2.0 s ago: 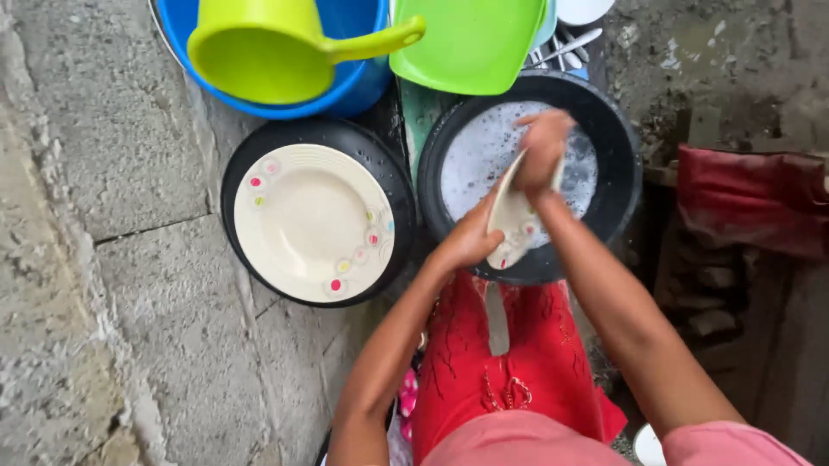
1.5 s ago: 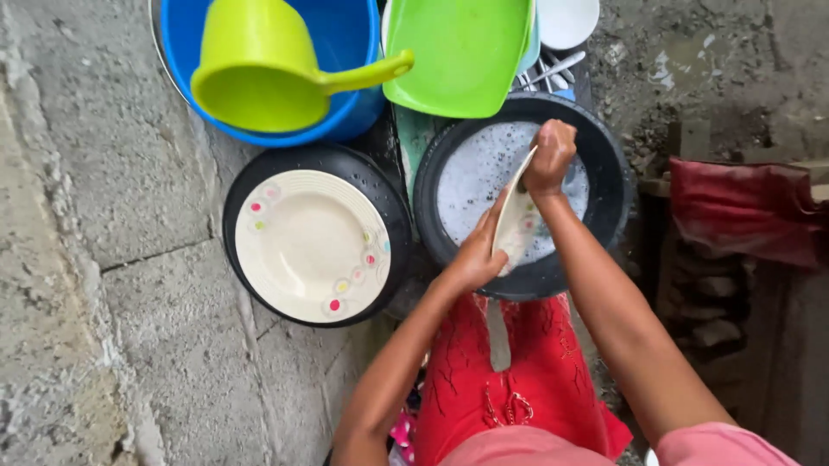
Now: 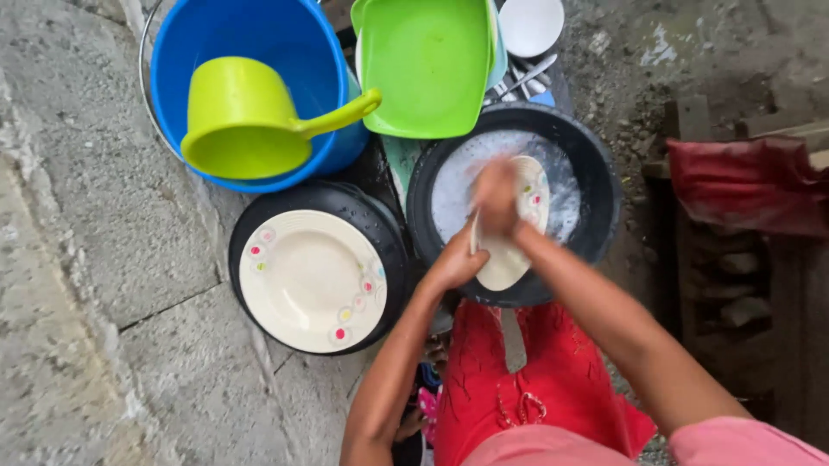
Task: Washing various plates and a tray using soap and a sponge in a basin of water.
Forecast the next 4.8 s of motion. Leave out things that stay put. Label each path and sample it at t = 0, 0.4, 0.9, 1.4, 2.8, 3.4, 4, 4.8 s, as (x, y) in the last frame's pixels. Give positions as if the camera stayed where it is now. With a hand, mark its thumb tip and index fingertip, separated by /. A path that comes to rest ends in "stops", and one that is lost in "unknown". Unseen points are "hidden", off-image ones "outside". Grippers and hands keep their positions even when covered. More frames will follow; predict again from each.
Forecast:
cream plate with colorful circles: (513, 223) (515, 211) (503, 203) (514, 216) (517, 215) (515, 228) (490, 206) (509, 219)
left hand: (486, 253)/(483, 205) (487, 242)/(477, 193) (477, 243)/(463, 189) (483, 252)/(483, 210) (489, 253)/(476, 203) (487, 262)/(487, 227) (477, 239)/(462, 188) (483, 256)/(479, 216)
right hand: (475, 199)/(491, 173) (462, 179)/(472, 178) (467, 219)/(456, 191) (468, 217)/(464, 215) (468, 212)/(456, 177) (475, 204)/(477, 203) (460, 228)/(458, 184) (466, 224)/(463, 213)

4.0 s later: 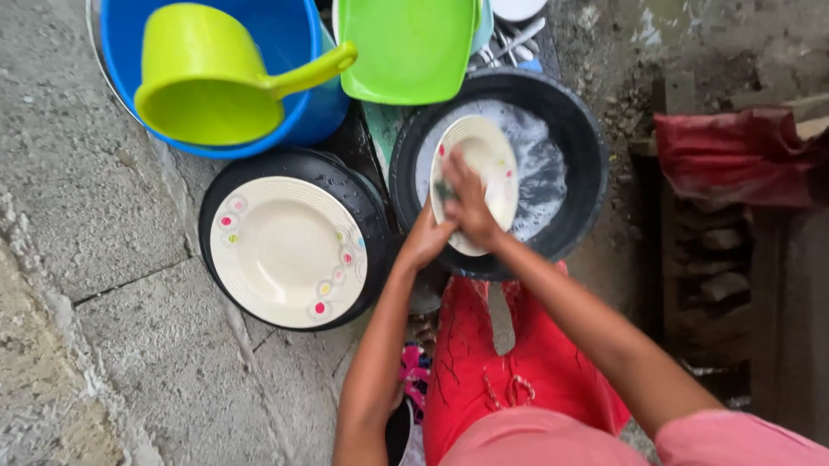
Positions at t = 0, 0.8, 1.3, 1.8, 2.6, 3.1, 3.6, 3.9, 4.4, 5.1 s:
cream plate with colorful circles: (475, 183) (494, 197) (474, 196) (463, 176) (490, 183) (494, 188) (454, 173) (473, 170) (490, 200) (504, 201)
dark green scouring sponge: (446, 192) (450, 186) (449, 196) (448, 205) (481, 164) (498, 164) (511, 163) (504, 164) (489, 166) hidden
left hand: (461, 217)/(447, 165) (468, 236)/(463, 194) (459, 235)/(440, 183) (428, 189)/(427, 172) (471, 211)/(461, 175) (487, 237)/(481, 173) (455, 211)/(426, 172) (445, 182)/(444, 167) (470, 224)/(464, 190) (477, 242)/(473, 205)
right hand: (444, 206)/(443, 162) (450, 200)/(448, 191) (487, 121)/(487, 107) (450, 232)/(438, 193) (467, 207)/(467, 156) (523, 111)/(506, 122) (502, 169)/(504, 156) (451, 210)/(448, 168) (476, 201)/(476, 157) (440, 200)/(449, 191)

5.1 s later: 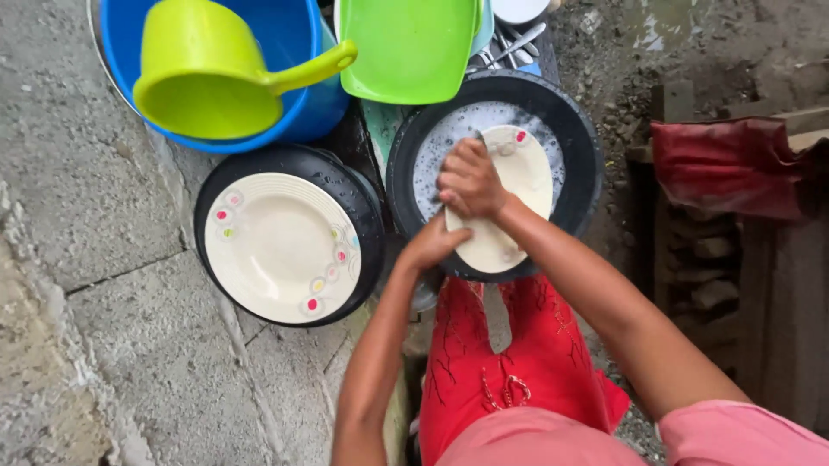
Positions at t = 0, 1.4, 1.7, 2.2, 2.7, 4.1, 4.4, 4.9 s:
cream plate with colorful circles: (501, 199) (500, 201) (499, 205) (479, 186) (457, 172) (491, 174) (481, 190) (480, 185)
dark green scouring sponge: hidden (473, 192) (472, 194) (458, 148) (457, 195) hidden hidden hidden
left hand: (473, 239)/(470, 202) (472, 229)/(466, 184) (473, 247)/(467, 206) (458, 189)/(448, 179) (416, 183)/(419, 171) (470, 194)/(482, 203) (463, 194)/(472, 211) (461, 194)/(471, 215)
right hand: (437, 197)/(446, 188) (469, 137)/(470, 146) (444, 161)/(452, 158) (460, 171)/(458, 141) (466, 233)/(451, 194) (507, 125)/(504, 94) (489, 141)/(494, 105) (495, 140)/(495, 104)

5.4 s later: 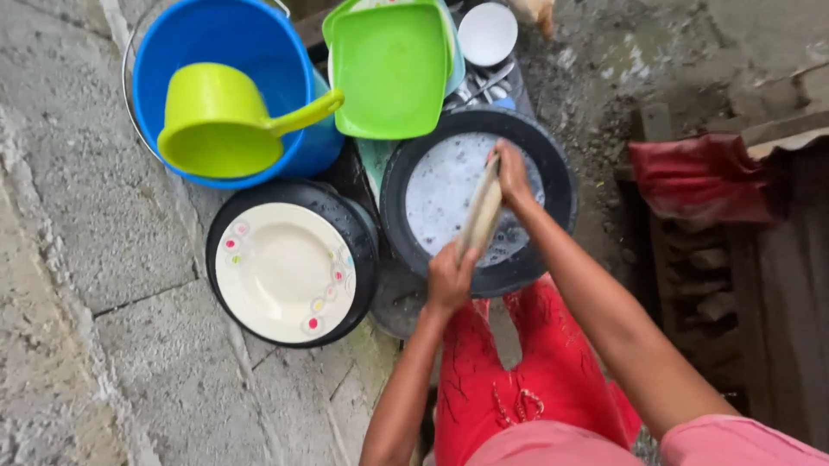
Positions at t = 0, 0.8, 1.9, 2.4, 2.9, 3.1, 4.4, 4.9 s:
cream plate with colorful circles: (481, 212) (457, 194) (469, 178) (460, 200) (438, 192) (455, 180) (466, 195) (435, 190)
dark green scouring sponge: (494, 160) hidden hidden hidden (482, 198) hidden hidden (482, 204)
left hand: (476, 247)/(468, 251) (430, 207)/(445, 219) (452, 191)/(461, 190) (464, 225)/(453, 207) (421, 203)/(431, 207) (424, 200)/(442, 209) (462, 222)/(457, 221) (414, 196)/(431, 209)
right hand: (500, 139)/(488, 160) (456, 194)/(451, 170) (467, 157)/(473, 126) (488, 147)/(479, 156) (486, 202)/(475, 192) (448, 198)/(436, 179) (493, 131)/(485, 147) (482, 204)/(475, 189)

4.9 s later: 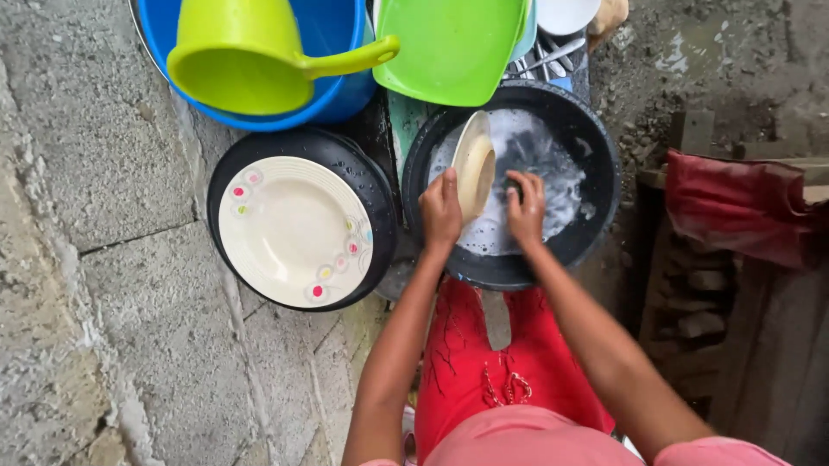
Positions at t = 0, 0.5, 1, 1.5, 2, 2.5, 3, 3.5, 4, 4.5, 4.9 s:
cream plate with colorful circles: (471, 168) (497, 166) (518, 169) (510, 188) (476, 178) (502, 192) (518, 183) (492, 191) (479, 177) (507, 180) (500, 188)
dark green scouring sponge: (512, 189) (503, 180) (492, 168) (490, 179) (487, 189) (519, 122) (541, 130) (515, 165) (494, 193) (526, 128) (529, 126)
left hand: (449, 172)/(462, 187) (465, 176)/(478, 191) (478, 179)/(489, 195) (482, 201)/(489, 185) (445, 181)/(461, 199) (479, 189)/(489, 208) (497, 200)/(496, 210) (494, 198)/(489, 194) (452, 175)/(465, 193) (484, 187)/(490, 208) (463, 185)/(471, 207)
right hand: (511, 189)/(509, 171) (489, 154)/(490, 125) (490, 174)/(479, 139) (467, 170)/(478, 174) (480, 212)/(477, 189) (520, 138)/(524, 105) (546, 140)/(538, 115) (485, 158)/(491, 154) (487, 203)/(497, 173) (532, 125)/(528, 102) (529, 129)/(525, 119)

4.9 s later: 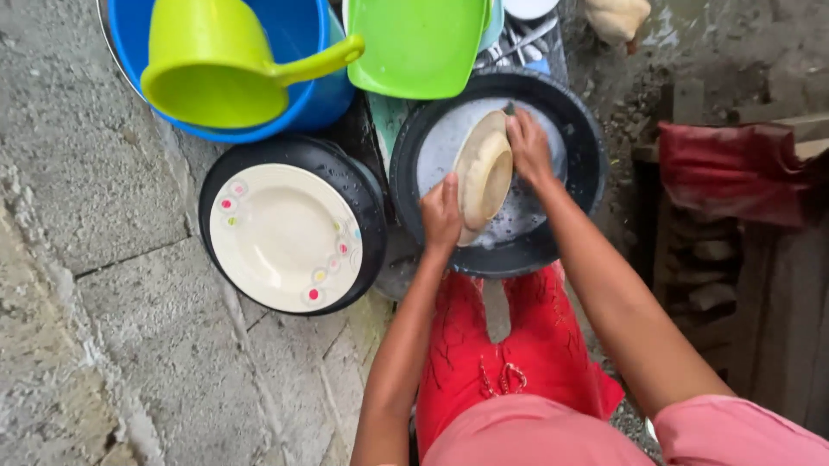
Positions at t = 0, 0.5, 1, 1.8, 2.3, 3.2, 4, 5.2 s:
cream plate with colorful circles: (484, 177) (480, 166) (486, 176) (451, 164) (470, 156) (500, 161) (280, 232) (240, 278)
dark green scouring sponge: (510, 114) (492, 123) (492, 126) (493, 174) (480, 167) (523, 151) (495, 210) (466, 243)
left hand: (447, 178)/(458, 200) (455, 176)/(468, 192) (474, 173)/(483, 185) (423, 160)/(440, 171) (425, 163)/(450, 175) (488, 203)/(479, 192) (311, 292)/(331, 264) (472, 303)/(467, 299)
right hand: (510, 116)/(505, 107) (501, 120)/(499, 90) (499, 127)/(501, 84) (500, 179)/(493, 165) (490, 169)/(493, 142) (515, 150)/(515, 129) (516, 187)/(509, 167) (529, 183)/(521, 162)

